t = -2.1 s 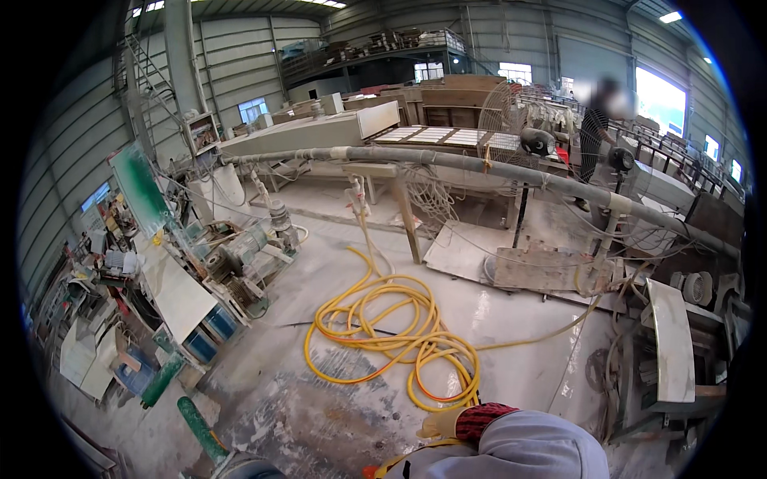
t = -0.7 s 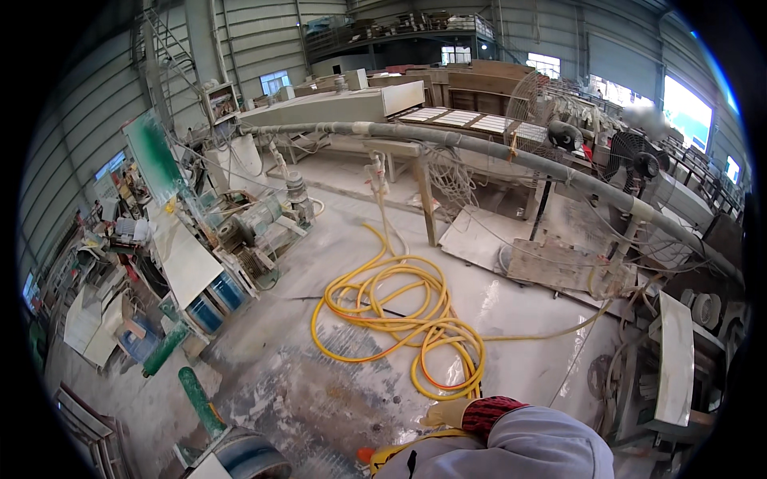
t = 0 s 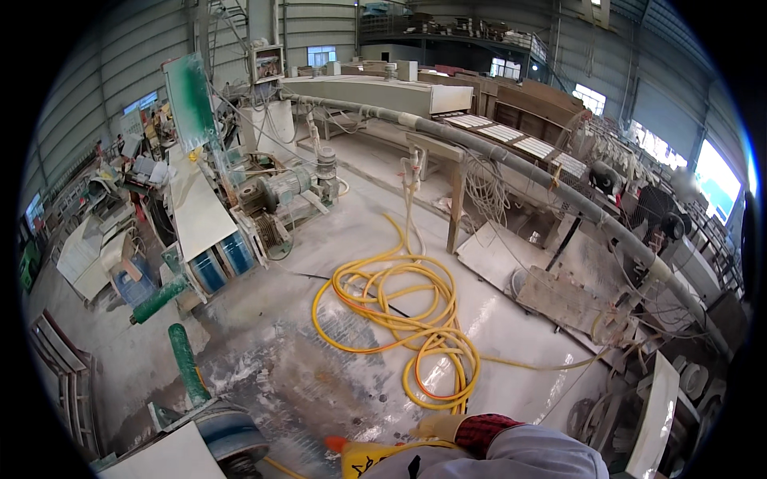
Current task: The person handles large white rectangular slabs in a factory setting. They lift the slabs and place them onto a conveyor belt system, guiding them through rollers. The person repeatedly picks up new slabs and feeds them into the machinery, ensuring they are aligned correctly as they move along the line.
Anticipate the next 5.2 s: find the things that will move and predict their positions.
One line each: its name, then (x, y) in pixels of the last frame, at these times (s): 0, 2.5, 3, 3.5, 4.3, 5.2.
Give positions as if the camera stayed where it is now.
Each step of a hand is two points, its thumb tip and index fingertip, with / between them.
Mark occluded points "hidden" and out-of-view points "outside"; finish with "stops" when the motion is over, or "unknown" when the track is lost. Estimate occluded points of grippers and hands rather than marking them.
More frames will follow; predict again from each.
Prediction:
left hand: outside (222, 477)/(203, 463) (224, 476)/(206, 460) (239, 478)/(213, 462) (230, 468)/(212, 456) outside

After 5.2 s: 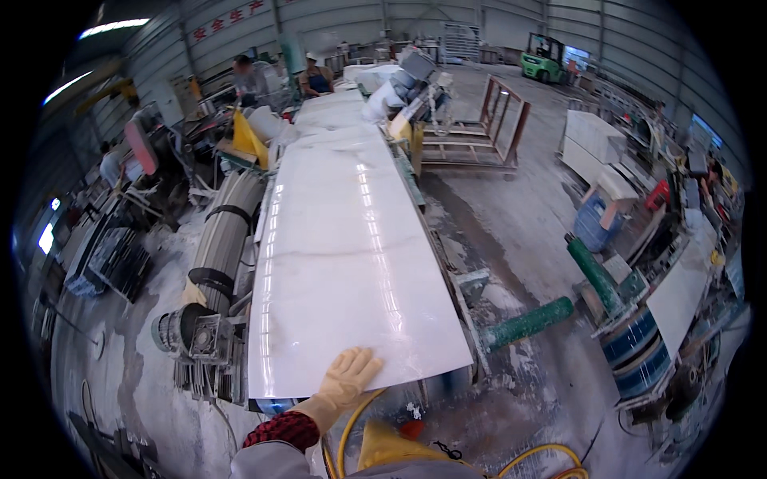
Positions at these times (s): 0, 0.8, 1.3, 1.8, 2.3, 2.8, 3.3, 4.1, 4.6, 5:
left hand: (373, 384)/(381, 361) (346, 377)/(354, 361) (351, 382)/(356, 365) (344, 385)/(347, 364) (308, 329)/(304, 314) stops
right hand: (469, 442)/(470, 443) (460, 448)/(458, 442) (417, 381)/(410, 384) (412, 371)/(405, 378) (402, 382)/(407, 387) (402, 390)/(405, 395) (400, 394)/(402, 402) (400, 398)/(402, 403) stops

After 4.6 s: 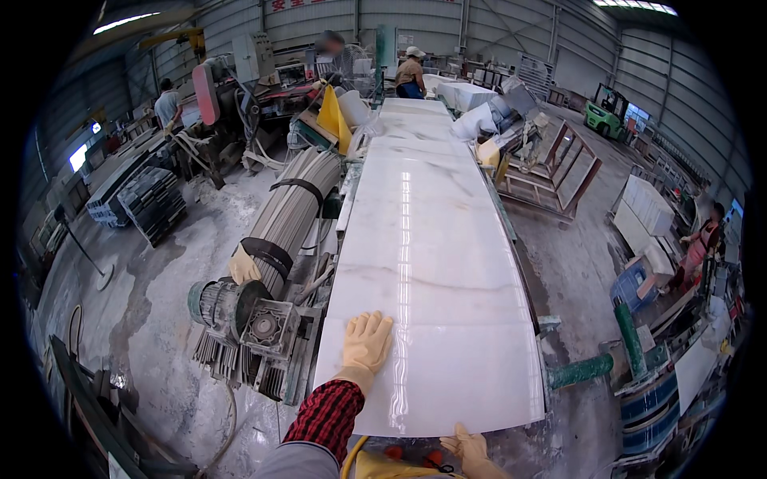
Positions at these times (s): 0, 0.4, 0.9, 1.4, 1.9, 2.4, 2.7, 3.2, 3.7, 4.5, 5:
white rectangular marble slab: (430, 380) (430, 381) (430, 382) (429, 385) (428, 387) (429, 389) (428, 390) (427, 390) (424, 395) (452, 381) (593, 382)
left hand: (389, 334)/(390, 320) (388, 335)/(389, 322) (389, 337)/(389, 324) (389, 338)/(389, 325) (388, 340)/(388, 328) (385, 341)/(387, 329) (385, 343)/(387, 332) (386, 347)/(386, 336) (398, 342)/(391, 332) (356, 326)/(379, 318) (545, 350)/(523, 351)
right hand: (457, 424)/(453, 430) (457, 426)/(454, 429) (457, 428)/(454, 431) (458, 429)/(453, 437) (456, 430)/(453, 441) (454, 433)/(452, 442) (454, 434)/(450, 444) (452, 438)/(445, 447) (447, 437)/(437, 441) (431, 438)/(427, 434) (584, 427)/(579, 424)

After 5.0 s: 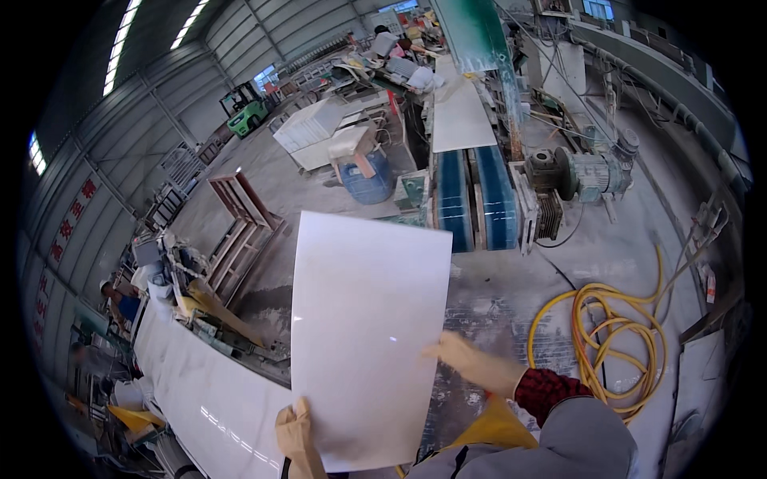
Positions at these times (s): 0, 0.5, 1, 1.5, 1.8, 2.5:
white rectangular marble slab: (367, 339) (463, 274) (476, 250) (472, 217) (472, 206) (473, 200)
left hand: (301, 398)/(300, 414) (407, 308)/(411, 325) (427, 260)/(430, 277) (429, 231)/(437, 245) (432, 218)/(439, 234) (434, 214)/(432, 236)
right hand: (422, 352)/(421, 351) (508, 258)/(500, 247) (516, 247)/(507, 232) (510, 247)/(513, 246) (511, 230)/(515, 242) (512, 225)/(521, 239)

